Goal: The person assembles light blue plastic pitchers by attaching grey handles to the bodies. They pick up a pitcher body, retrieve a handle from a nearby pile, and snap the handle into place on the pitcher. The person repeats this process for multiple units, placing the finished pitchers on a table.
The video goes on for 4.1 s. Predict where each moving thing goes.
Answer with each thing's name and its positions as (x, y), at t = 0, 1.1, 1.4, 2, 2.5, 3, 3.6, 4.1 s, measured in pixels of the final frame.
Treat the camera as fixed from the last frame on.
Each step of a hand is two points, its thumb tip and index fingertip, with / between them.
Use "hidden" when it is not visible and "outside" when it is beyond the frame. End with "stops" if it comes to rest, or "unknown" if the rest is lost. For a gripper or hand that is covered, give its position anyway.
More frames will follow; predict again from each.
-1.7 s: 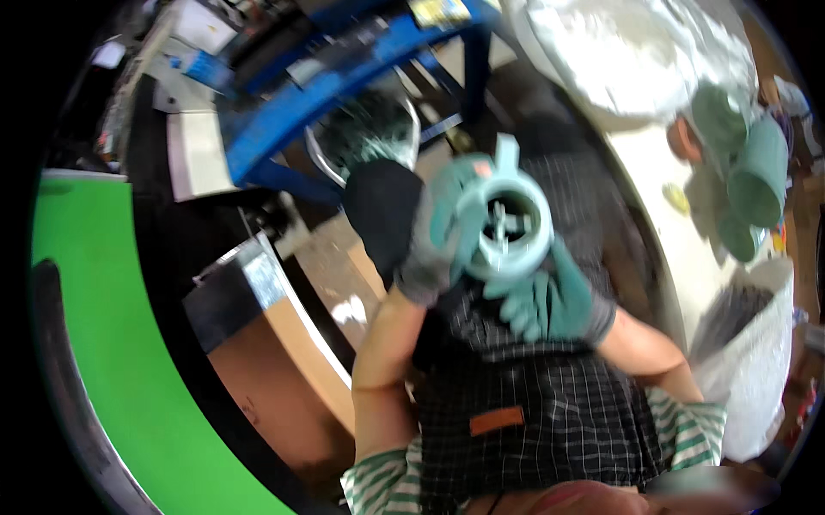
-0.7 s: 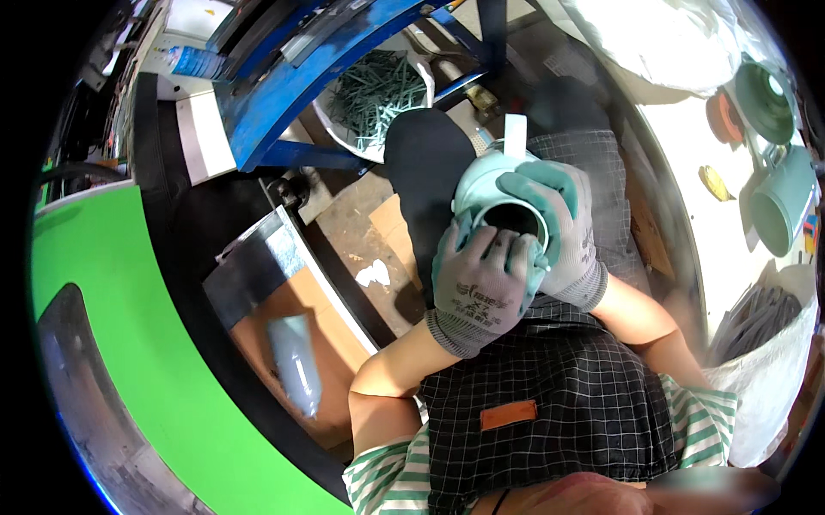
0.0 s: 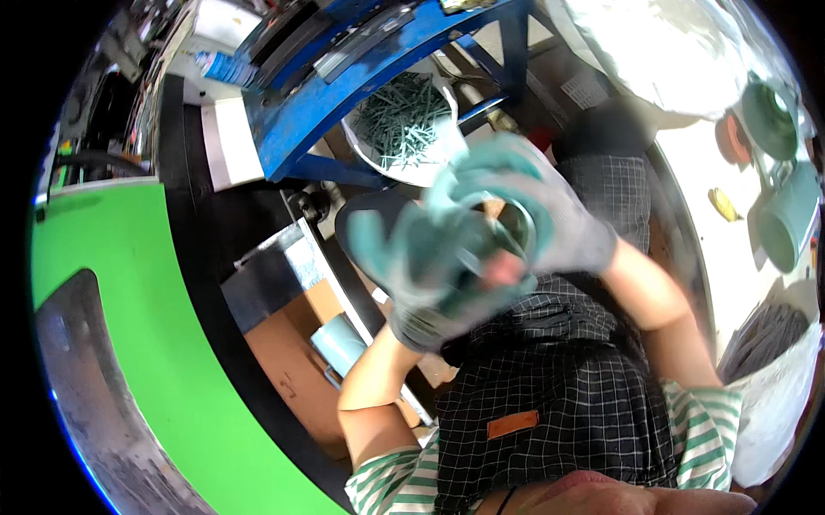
light blue plastic pitcher: (480, 206) (577, 246) (597, 236) (547, 220) (543, 198) (546, 200) (626, 240) (698, 257)
left hand: (520, 272)/(490, 221) (574, 293)/(561, 213) (566, 253)/(548, 196) (539, 260)/(517, 230) (502, 243)/(518, 209) (501, 251)/(519, 228) (639, 242)/(659, 202) outside
right hand: (487, 265)/(461, 183) (657, 40)/(655, 37) (633, 64)/(628, 35) (538, 281)/(526, 234) (529, 266)/(525, 251) (537, 287)/(528, 270) (696, 248)/(705, 223) (777, 223)/(768, 186)

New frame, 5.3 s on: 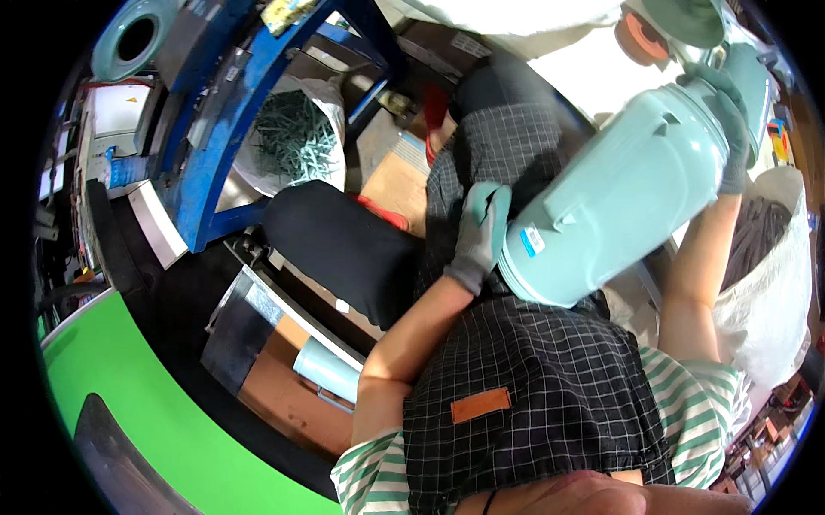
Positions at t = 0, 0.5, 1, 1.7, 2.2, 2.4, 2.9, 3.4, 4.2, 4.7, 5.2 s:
light blue plastic pitcher: (612, 196) (525, 178) outside (111, 49) (94, 145) stops
light blue plastic pitcher: (134, 36) (134, 36) (136, 38) (386, 264) (444, 240) (468, 231) (457, 212) (452, 221) (409, 302) (407, 242) (466, 227)
grey curved handle: hidden hidden hidden hidden hidden hidden hidden (731, 231) (397, 178) (179, 137) (366, 199)
small blue and white sticker: (531, 241) (397, 179) hidden hidden hidden hidden hidden hidden hidden hidden hidden
left hand: (508, 205)/(506, 188) (355, 144)/(373, 118) (207, 69)/(173, 57) (442, 307)/(426, 285) (441, 295)/(422, 286) (459, 291)/(444, 286) (445, 262)/(428, 254) (458, 285)/(449, 279) (430, 240)/(394, 205) (210, 234)/(222, 197) (295, 159)/(317, 146)
right hand: (723, 98)/(697, 69) (672, 237)/(644, 114) (666, 83)/(623, 49) unknown

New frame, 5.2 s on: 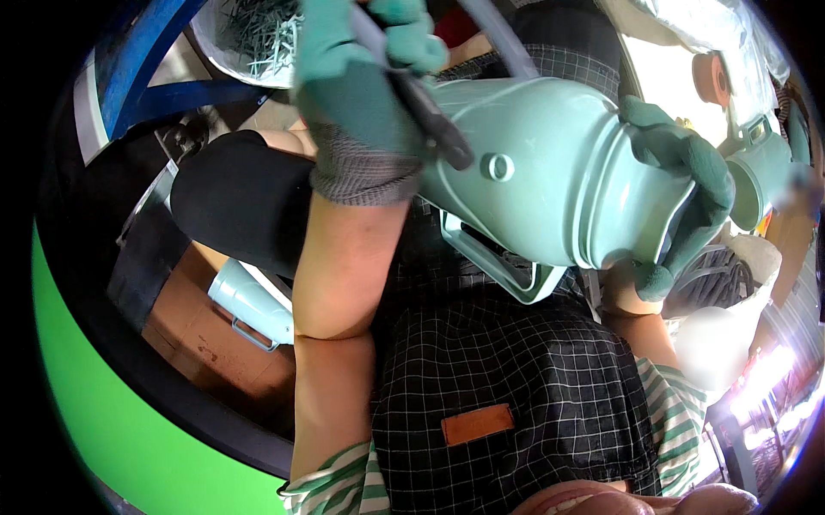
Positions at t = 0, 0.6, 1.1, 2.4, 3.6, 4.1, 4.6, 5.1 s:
light blue plastic pitcher: (548, 174) (574, 203) (520, 131) (331, 149) (763, 95) stops
light blue plastic pitcher: (251, 303) (251, 303) (251, 303) hidden (258, 297) (236, 290) (266, 31) (586, 215)
grey curved handle: (406, 84) (736, 45) outside hidden hidden hidden hidden hidden
left hand: outside (512, 61)/(491, 8) (248, 36)/(287, 48) (488, 270)/(361, 138) (242, 289)/(241, 305) (251, 306)/(245, 323) (210, 248)/(209, 199) (488, 190)/(478, 121)
right hand: (634, 297)/(682, 140) (598, 355)/(620, 285) (657, 226)/outside (629, 54)/(634, 27) (550, 137)/(540, 114) (420, 205)/(408, 186) (374, 207)/(377, 90) (508, 197)/(535, 138)

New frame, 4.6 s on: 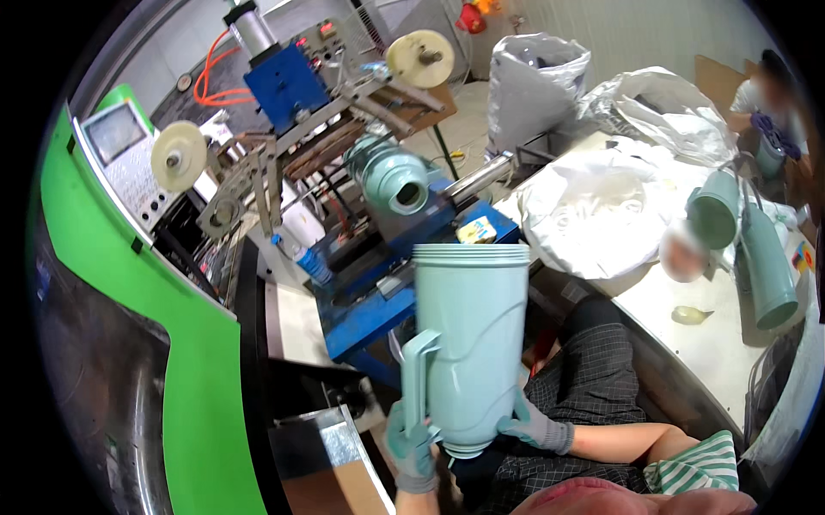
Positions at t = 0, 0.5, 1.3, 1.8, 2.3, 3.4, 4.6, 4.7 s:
light blue plastic pitcher: (469, 345) (534, 384) (524, 390) (523, 417) (419, 353) (537, 389) (518, 374) (518, 373)
left hand: (418, 417)/(417, 405) (540, 402)/(527, 374) (514, 433)/(512, 407) (536, 463)/(546, 435) (455, 381)/(379, 354) (559, 421)/(539, 381) (524, 387)/(507, 368) (519, 385)/(508, 367)
right hand: (493, 423)/(493, 375) (560, 412)/(569, 381) (503, 425)/(495, 380) (531, 448)/(504, 405) (428, 372)/(407, 326) (590, 223)/(593, 221) (538, 401)/(529, 383) (538, 400)/(528, 382)

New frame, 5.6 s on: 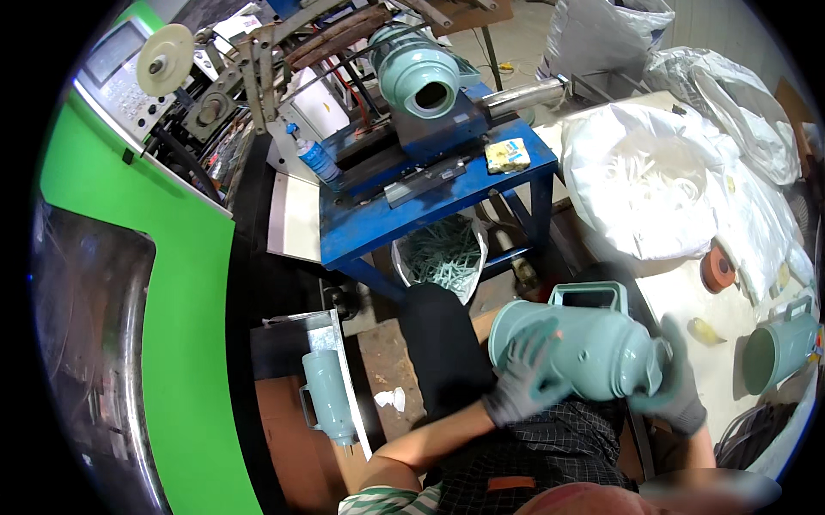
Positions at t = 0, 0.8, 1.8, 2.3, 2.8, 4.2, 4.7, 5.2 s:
light blue plastic pitcher: (415, 71) (454, 116) (510, 358) (565, 371) (586, 374) (577, 359) (566, 381) (545, 377)
light blue plastic pitcher: (580, 350) (650, 164) (418, 69) stops
grey curved handle: hidden hidden hidden hidden (768, 437) (554, 232) (667, 310) (536, 253)
left hand: (568, 373)/(560, 328) (487, 228)/(473, 206) (495, 402)/(480, 392) (524, 398)/(514, 383) (528, 396)/(541, 361) (514, 258)/(525, 269) (564, 373)/(577, 357) (446, 312)/(472, 310)
right hand: (632, 397)/(661, 331) (705, 270)/(683, 243) (512, 207)/(497, 212) (729, 445)/(732, 454) (768, 429)/(767, 425) (593, 407)/(635, 334) (576, 426)/(598, 365) (571, 322)/(580, 265)

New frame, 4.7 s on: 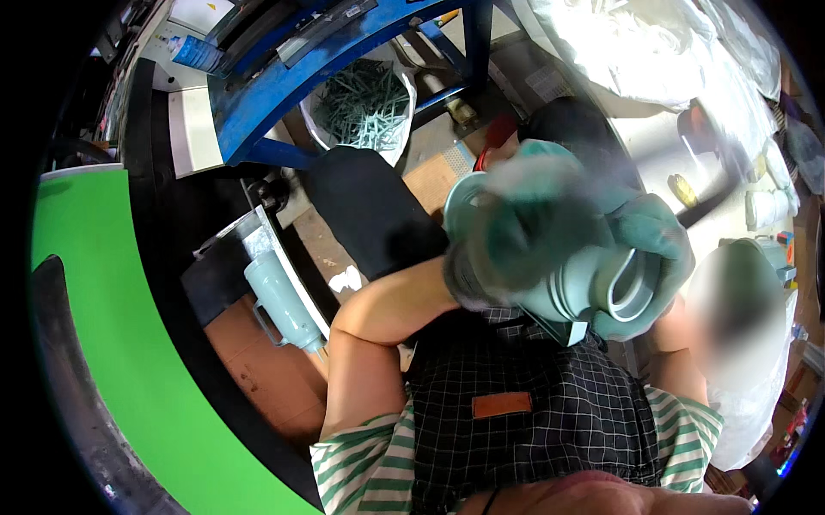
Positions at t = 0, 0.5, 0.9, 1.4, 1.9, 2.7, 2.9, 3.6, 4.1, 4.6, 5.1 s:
light blue plastic pitcher: (567, 251) (549, 249) (577, 251) (594, 209) (767, 135) (776, 181) stops
grey curved handle: (715, 161) (485, 74) (493, 78) (232, 139) hidden hidden hidden hidden hidden hidden hidden
grey curved handle: hidden hidden hidden hidden (734, 293) (740, 263) (758, 243) (750, 260) (705, 277) (692, 268) (665, 252)
left hand: (573, 242)/(582, 217) (368, 177)/(405, 166) (397, 313)/(384, 223) (327, 217)/(267, 132) (510, 157)/(491, 89) (532, 194)/(536, 164) (530, 204)/(534, 175) (510, 215)/(512, 195) (529, 236)/(533, 219) (486, 213)/(472, 182) (279, 328)/(281, 338)
right hand: (579, 305)/(602, 225) (551, 164)/(547, 92) (542, 144)/(521, 91) (602, 167)/(583, 155) (764, 147)/(756, 136) (710, 268)/(716, 275) (732, 227)/(739, 240) (740, 255)/(740, 257) (680, 287)/(692, 290) (690, 210)/(712, 200) (519, 220)/(513, 182)

